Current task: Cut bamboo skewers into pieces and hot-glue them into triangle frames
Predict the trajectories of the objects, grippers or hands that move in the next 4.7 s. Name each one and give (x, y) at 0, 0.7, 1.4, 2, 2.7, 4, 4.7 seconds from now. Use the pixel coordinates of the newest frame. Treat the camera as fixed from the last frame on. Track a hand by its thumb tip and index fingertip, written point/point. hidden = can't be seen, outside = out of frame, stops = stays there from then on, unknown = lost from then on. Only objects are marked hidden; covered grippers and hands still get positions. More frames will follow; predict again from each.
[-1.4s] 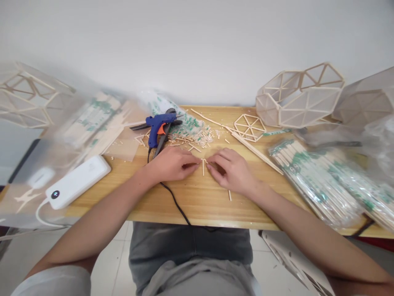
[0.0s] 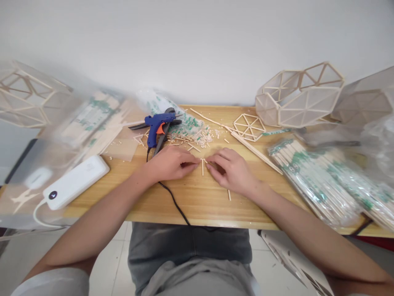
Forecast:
blue hot glue gun: (159, 125) (157, 119) (161, 121) (148, 104) (162, 117) (168, 125) (166, 123)
short bamboo stick: hidden hidden (236, 177) (236, 173) (193, 179) stops
left hand: (196, 165)/(200, 164) (170, 131)/(164, 141) (167, 125)/(151, 138) (156, 114)/(157, 116) (165, 126)/(166, 130) (171, 133)/(170, 142) (168, 129)/(169, 138)
right hand: (209, 164)/(206, 163) (231, 185)/(225, 191) (248, 185)/(235, 177) (248, 183)/(234, 174) (198, 182)/(199, 185) (203, 178)/(200, 175) (200, 177)/(201, 179)

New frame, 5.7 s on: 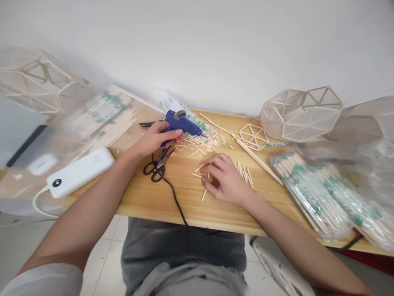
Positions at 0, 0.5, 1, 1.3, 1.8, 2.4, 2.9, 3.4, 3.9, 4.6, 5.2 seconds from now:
right hand: (205, 178)/(201, 176) (205, 177)/(201, 173) (204, 176)/(200, 173) (206, 179)/(199, 174) (212, 179)/(204, 176) (207, 180)/(205, 179) stops

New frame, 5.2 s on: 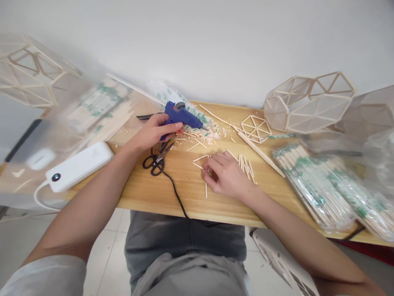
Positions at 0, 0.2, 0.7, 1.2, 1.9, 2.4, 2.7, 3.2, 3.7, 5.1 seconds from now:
glued bamboo stick frame: (201, 158) (201, 158) (201, 158) (201, 158) (201, 158) (201, 158) (201, 158) (201, 158) (201, 158) (211, 158)
right hand: (205, 170)/(206, 173) (205, 170)/(206, 173) (204, 169)/(204, 172) (204, 169)/(204, 172) (205, 169)/(208, 174) (207, 169)/(207, 174) (205, 170)/(206, 173) (204, 170)/(205, 172) (205, 168)/(206, 169) (215, 153)/(214, 155)

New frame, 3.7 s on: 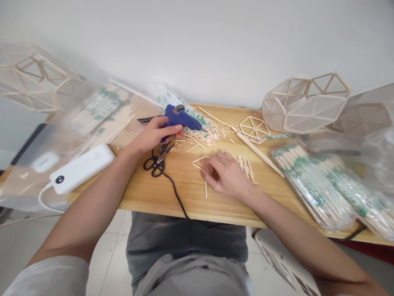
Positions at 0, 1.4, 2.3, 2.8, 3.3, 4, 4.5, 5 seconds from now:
blue hot glue gun: (180, 118) (179, 116) (194, 130) (193, 131) (194, 132) (196, 133) (193, 130) (190, 127)
glued bamboo stick frame: (201, 159) (210, 159) (208, 152) (209, 152) (218, 149) (207, 154) (211, 152) (210, 152)
left hand: (183, 128)/(180, 135) (184, 126)/(181, 132) (211, 154)/(203, 146) (209, 155)/(200, 148) unknown
right hand: (205, 168)/(206, 170) (215, 154)/(214, 156) (212, 152)/(216, 150) (214, 149)/(216, 151) (216, 149)/(220, 147) (207, 154)/(208, 154) (215, 149)/(216, 151) (208, 156)/(211, 153)

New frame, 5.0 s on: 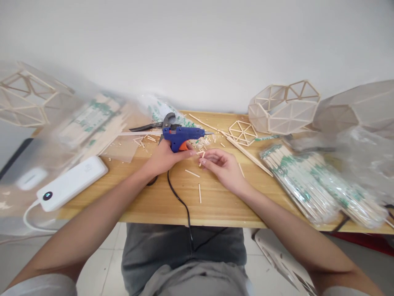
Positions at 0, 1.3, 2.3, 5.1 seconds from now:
blue hot glue gun: (180, 135) (157, 125) stops
glued bamboo stick frame: (202, 157) (204, 160) (212, 168) (212, 173)
white charging cable: (28, 224) (28, 224) (28, 224) outside
left hand: (198, 153)/(191, 152) (148, 113)/(156, 134) (202, 182)/(185, 170) outside
right hand: (200, 162)/(203, 158) (204, 160)/(207, 157) (212, 169)/(208, 166) (219, 165)/(214, 168)

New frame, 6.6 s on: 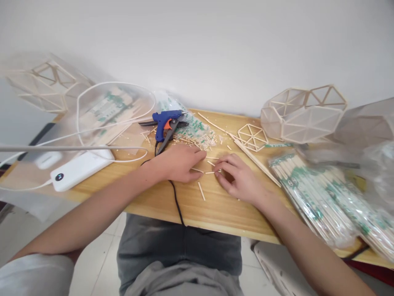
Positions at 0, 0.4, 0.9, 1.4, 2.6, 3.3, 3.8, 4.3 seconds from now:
short bamboo stick: (198, 170) (198, 171) (205, 171) (200, 173) (205, 170) stops
left hand: (200, 172)/(198, 163) (190, 168)/(195, 170) (198, 164)/(204, 170) (198, 165)/(205, 171) (204, 177)/(203, 161) stops
right hand: (217, 173)/(213, 174) (214, 176)/(211, 178) (213, 175)/(209, 171) (213, 176)/(209, 170) (211, 174)/(208, 169) (211, 175)/(207, 168) (211, 177)/(207, 168) (211, 178)/(206, 169)

